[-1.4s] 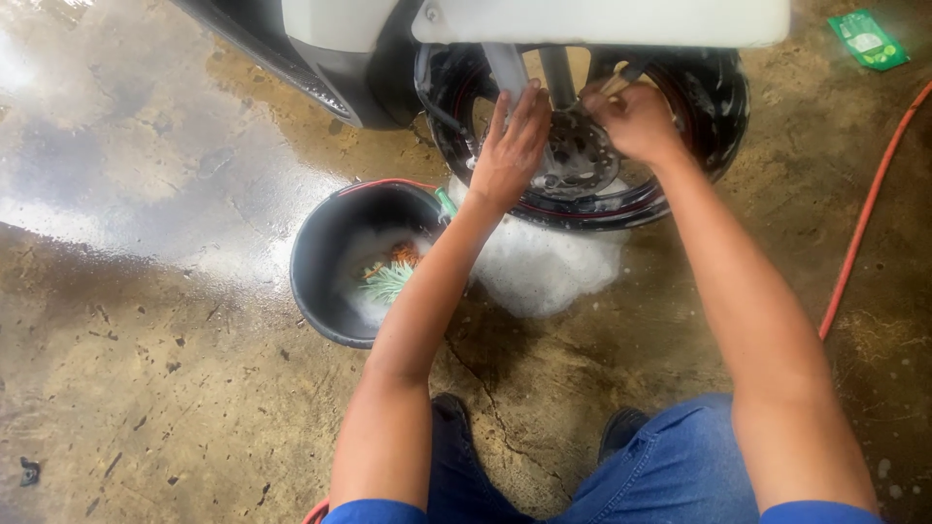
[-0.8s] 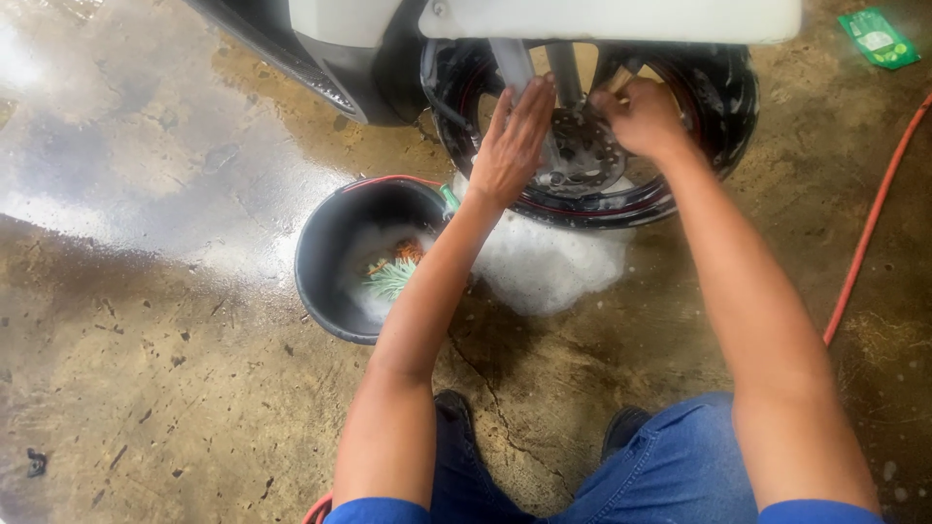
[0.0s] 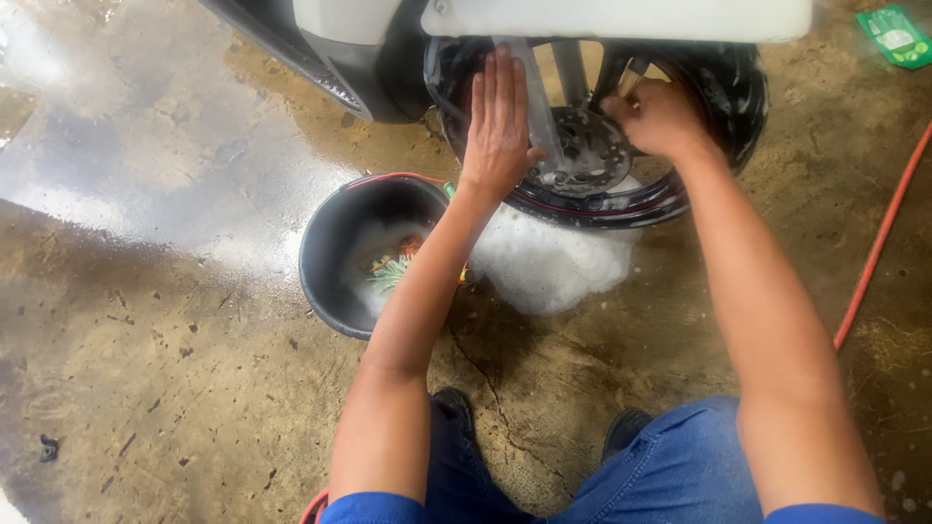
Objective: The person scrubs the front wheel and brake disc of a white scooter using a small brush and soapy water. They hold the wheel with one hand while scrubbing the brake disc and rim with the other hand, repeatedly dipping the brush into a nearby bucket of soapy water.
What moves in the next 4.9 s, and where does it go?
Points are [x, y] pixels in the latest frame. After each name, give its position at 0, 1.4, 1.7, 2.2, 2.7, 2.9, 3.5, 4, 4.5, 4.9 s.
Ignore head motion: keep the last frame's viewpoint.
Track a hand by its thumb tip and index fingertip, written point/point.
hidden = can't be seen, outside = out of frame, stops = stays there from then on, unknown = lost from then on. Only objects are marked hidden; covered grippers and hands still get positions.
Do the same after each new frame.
small wooden-handled brush: [626, 84] [646, 96] [636, 88] [648, 65] [656, 69] [614, 106] [607, 99] [596, 107] [623, 78] [633, 76]
left hand: [554, 152]/[515, 62] [559, 171]/[514, 98] [556, 173]/[511, 100] stops
right hand: [608, 102]/[615, 108] [627, 108]/[631, 125] [619, 102]/[618, 107] [622, 71]/[630, 105] [629, 65]/[636, 56] [595, 109]/[605, 91] [600, 74]/[604, 71] [590, 86]/[605, 52] [606, 70]/[617, 94] [611, 79]/[622, 118]

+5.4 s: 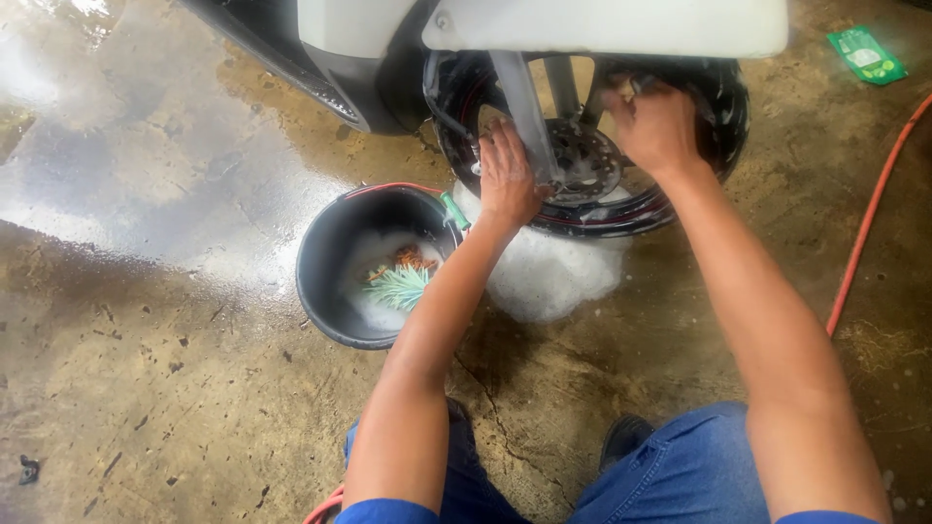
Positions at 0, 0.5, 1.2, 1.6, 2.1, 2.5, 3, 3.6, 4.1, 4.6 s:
small wooden-handled brush: [626, 92] [630, 79] [610, 105] [608, 108] [620, 97] [621, 97] [604, 93] [613, 94] [629, 98] [635, 101]
right hand: [606, 88]/[617, 111] [604, 73]/[618, 77] [593, 107]/[602, 127] [593, 111]/[602, 132] [603, 103]/[620, 137] [610, 108]/[608, 107] [581, 108]/[581, 113] [600, 113]/[610, 118] [607, 114]/[608, 112] [616, 118]/[614, 118]

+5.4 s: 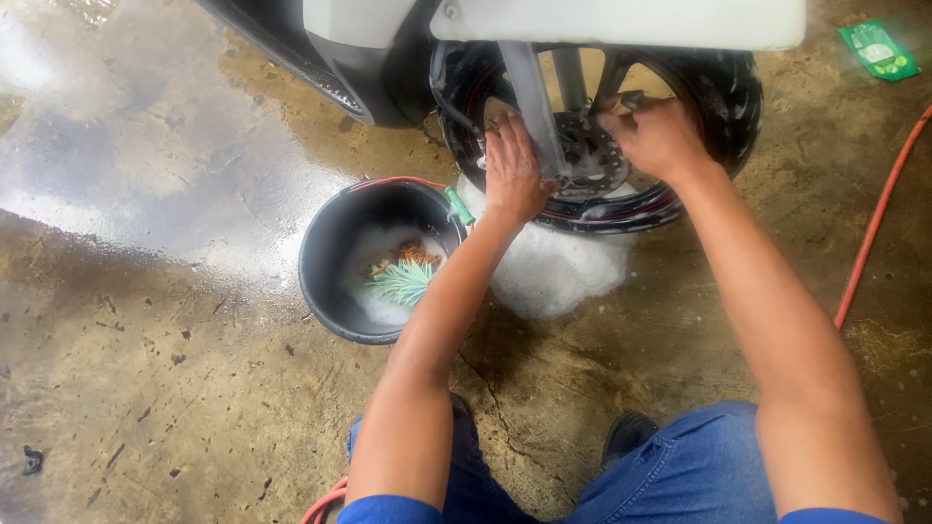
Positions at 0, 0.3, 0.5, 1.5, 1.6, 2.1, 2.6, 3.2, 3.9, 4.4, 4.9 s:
small wooden-handled brush: [619, 106] [632, 101] [623, 104] [623, 93] [636, 86] [635, 81] [616, 98] [612, 102] [627, 93] [641, 97] [639, 96]
right hand: [604, 118]/[605, 125] [619, 77]/[628, 75] [603, 112]/[642, 153] [610, 97]/[606, 92] [614, 77]/[626, 67] [616, 79]/[625, 75] [601, 94]/[615, 105] [597, 106]/[633, 156] [609, 89]/[619, 94] [620, 115]/[621, 120] [622, 106]/[624, 122]

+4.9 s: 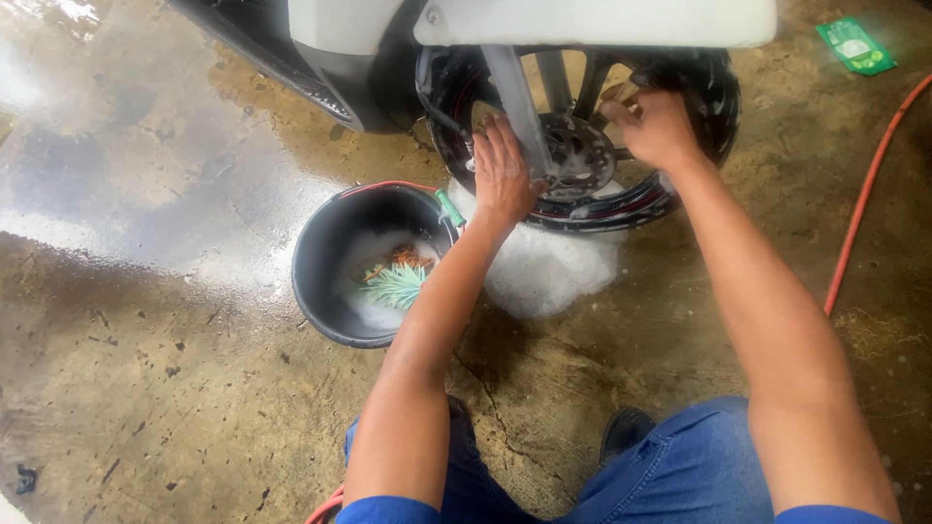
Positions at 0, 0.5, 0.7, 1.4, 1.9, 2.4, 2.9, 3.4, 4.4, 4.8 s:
small wooden-handled brush: [623, 93] [635, 129] [653, 156] [663, 190] [629, 182] [647, 182] [653, 180] [640, 179] [632, 165] [630, 171]
left hand: [547, 181]/[498, 119] [545, 191]/[500, 122] [544, 186]/[519, 124] [538, 181]/[540, 119] [534, 178]/[541, 124] [534, 176]/[539, 129] [537, 180]/[539, 129] [537, 182]/[537, 133] stops
right hand: [607, 103]/[610, 118] [609, 136]/[631, 153] [627, 149]/[633, 137] [650, 179]/[668, 163] [614, 170]/[626, 152] [632, 165]/[645, 148] [639, 156]/[652, 138] [620, 170]/[628, 150] [605, 163]/[614, 153] [606, 163]/[613, 155]

